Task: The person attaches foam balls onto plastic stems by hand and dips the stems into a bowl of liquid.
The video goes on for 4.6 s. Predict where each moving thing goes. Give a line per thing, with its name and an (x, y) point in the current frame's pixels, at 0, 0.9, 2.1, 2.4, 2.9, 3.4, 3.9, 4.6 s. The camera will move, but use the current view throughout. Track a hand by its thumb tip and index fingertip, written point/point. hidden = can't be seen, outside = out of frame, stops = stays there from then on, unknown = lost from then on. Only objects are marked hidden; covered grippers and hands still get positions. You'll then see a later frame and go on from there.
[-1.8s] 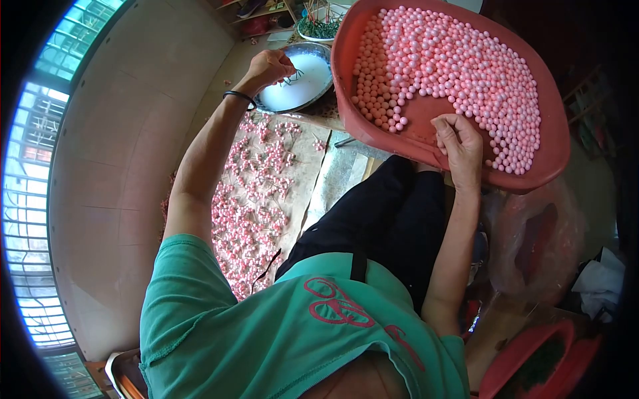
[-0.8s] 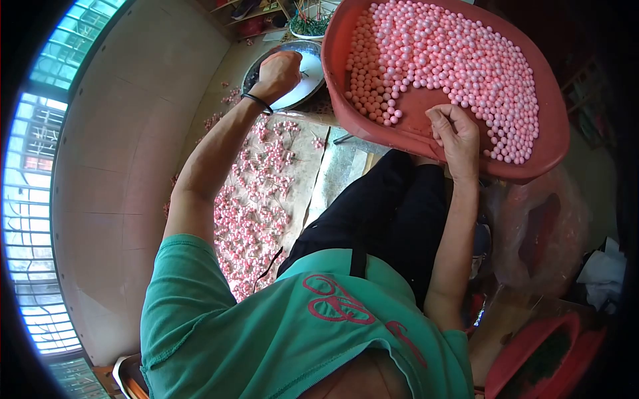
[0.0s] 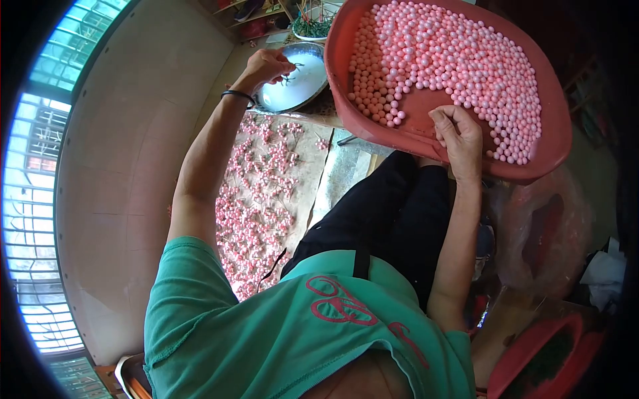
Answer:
green plastic stem sprig: (288, 74) hidden hidden hidden hidden (436, 82) (418, 81) (392, 80)
left hand: (295, 68)/(287, 69) (305, 32)/(304, 36) (341, 33)/(369, 21) (422, 80)/(427, 61) (448, 116)/(450, 89) (433, 89)/(431, 89) (425, 87)/(426, 88) (400, 84)/(403, 92)
right hand: (436, 113)/(433, 116) (430, 115)/(432, 114) (398, 108)/(400, 115) (389, 117)/(389, 129) (417, 112)/(406, 121) (412, 114)/(412, 116) (416, 125)/(415, 121) (415, 111)/(418, 107)

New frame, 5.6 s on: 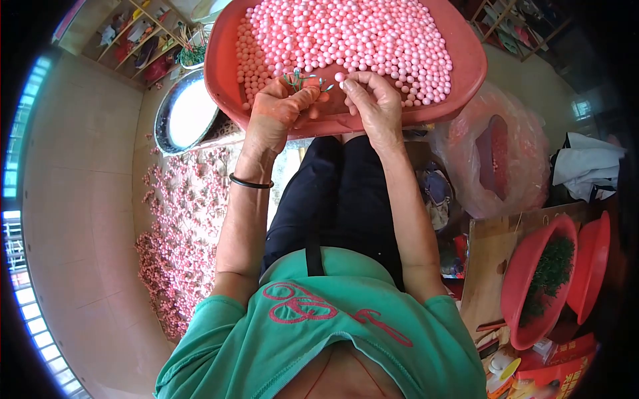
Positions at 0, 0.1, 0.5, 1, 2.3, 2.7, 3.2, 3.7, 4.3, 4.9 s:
pink foam ball: (339, 77) (343, 79) (343, 80) (343, 82) (329, 94) (324, 86) (318, 85) (318, 86) (322, 85) hidden
left hand: (313, 84)/(314, 86) (312, 82)/(313, 84) (312, 82)/(316, 85) (318, 89)/(317, 93) (327, 95)/(325, 100) (322, 92)/(320, 89) (319, 92)/(315, 89) (319, 93)/(316, 89) (324, 94)/(321, 91) (324, 90)/(321, 89)
right hand: (347, 83)/(344, 79) (348, 83)/(349, 80) (350, 92)/(354, 93) (346, 82)/(344, 81) (333, 92)/(337, 93) (340, 86)/(342, 81) (339, 78)/(337, 81) (332, 84)/(330, 90) (335, 81)/(335, 84) (333, 83)/(330, 84)

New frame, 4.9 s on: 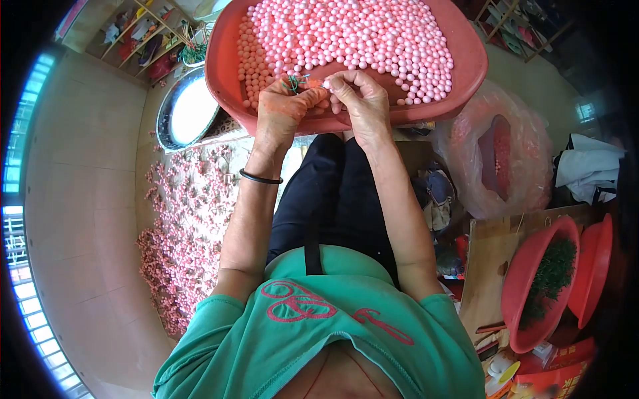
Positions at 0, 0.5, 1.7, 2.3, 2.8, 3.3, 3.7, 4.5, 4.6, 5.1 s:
green plastic stem sprig: (296, 84) (298, 82) (295, 82) (304, 84) (306, 82) (316, 76) (321, 79) (316, 88) (310, 86) (296, 78)
pink foam ball: (326, 85) (325, 85) (332, 90) (337, 98) (336, 95) (339, 90) (338, 90) (324, 83) (315, 80) hidden
pink foam ball: hidden hidden (338, 67) (331, 86) (330, 82) (335, 79) (335, 79) (316, 71) (307, 68) hidden
left hand: (322, 87)/(320, 86) (323, 86)/(322, 88) (321, 82)/(320, 93) (327, 89)/(325, 96) (329, 91)/(324, 92) (312, 87)/(323, 82) (310, 79)/(321, 83) (315, 92)/(314, 81) (311, 89)/(311, 81) (310, 84)/(306, 83)
right hand: (332, 80)/(329, 81) (329, 83)/(332, 84) (342, 69)/(347, 68) (335, 85)/(335, 86) (333, 84)/(335, 84) (339, 79)/(337, 81) (339, 79)/(338, 81) (321, 69)/(322, 74) (320, 66)/(320, 69) (330, 74)/(332, 68)

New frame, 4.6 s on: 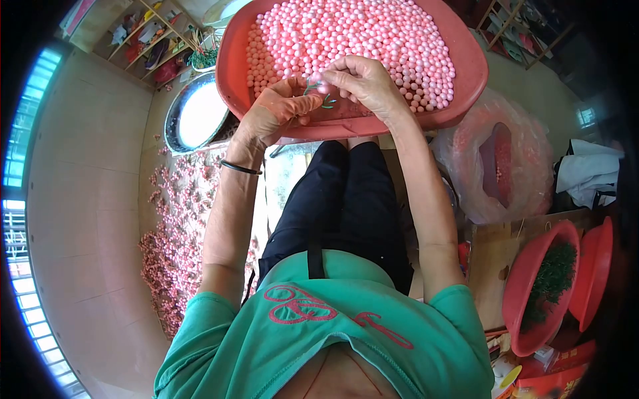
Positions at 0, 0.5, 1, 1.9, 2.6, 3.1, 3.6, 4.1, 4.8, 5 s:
green plastic stem sprig: (318, 94) (305, 86) (303, 85) (307, 88) (310, 87) (310, 88) (306, 83) (300, 83) (304, 86) (307, 85)
pink foam ball: hidden hidden (347, 82) (332, 91) (332, 90) (330, 93) (329, 85) (321, 82) (328, 90) (331, 88)
left hand: (319, 97)/(319, 89) (319, 92)/(315, 91) (319, 89)/(312, 94) (324, 93)/(317, 101) (327, 95)/(317, 104) (326, 95)/(320, 104) (325, 91)/(320, 92) (318, 91)/(312, 90) (323, 98)/(322, 94) (325, 96)/(322, 93)
right hand: (328, 74)/(328, 78) (336, 82)/(339, 76) (348, 81)/(346, 81) (334, 88)/(336, 91) (335, 89)/(337, 92) (331, 92)/(334, 93) (353, 97)/(355, 89) (341, 89)/(343, 89) (332, 98)/(335, 100) (334, 98)/(336, 98)

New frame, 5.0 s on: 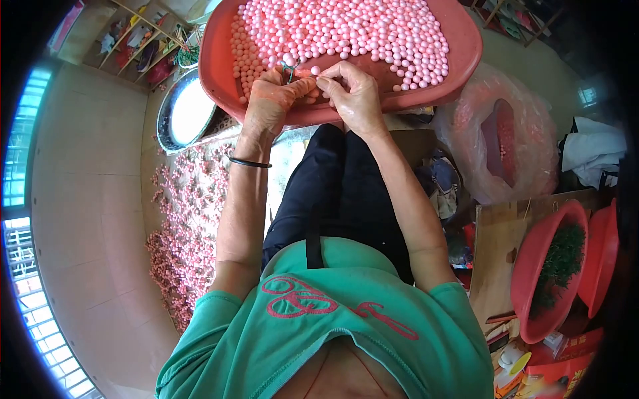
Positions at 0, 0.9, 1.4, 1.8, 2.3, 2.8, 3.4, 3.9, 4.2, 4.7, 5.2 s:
green plastic stem sprig: (291, 70) (290, 69) (288, 69) (288, 68) (287, 63) (287, 59) (289, 58) (286, 58) (281, 57) (291, 59) (291, 58)
pink foam ball: hidden hidden hidden hidden hidden hidden hidden hidden (330, 56) (324, 75) (326, 76)
left hand: (310, 79)/(307, 76) (305, 73)/(307, 77) (308, 73)/(307, 80) (309, 74)/(308, 82) (300, 69)/(308, 74) (296, 65)/(307, 70) (300, 72)/(305, 80) (303, 72)/(307, 73) (300, 69)/(304, 74) (307, 70)/(308, 78) (307, 73)/(311, 79)
right hand: (319, 81)/(322, 81) (324, 74)/(327, 72) (319, 74)/(320, 75) (315, 75)/(320, 74) (316, 74)/(321, 75) (319, 76)/(322, 79) (319, 82)/(323, 82) (337, 55)/(350, 57) (331, 60)/(338, 58) (327, 78)/(329, 78) (329, 81)/(331, 80)

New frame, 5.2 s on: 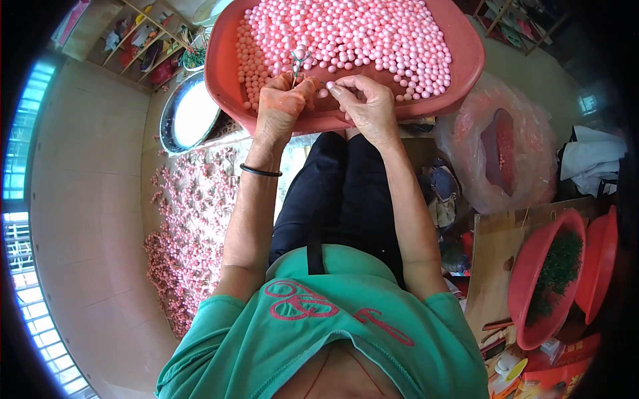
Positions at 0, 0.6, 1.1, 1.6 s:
green plastic stem sprig: (298, 66) (302, 69) (307, 71) (310, 71)
left hand: (313, 81)/(316, 88) (319, 85)/(319, 93) (323, 87)/(320, 95) (327, 85)/(324, 92)

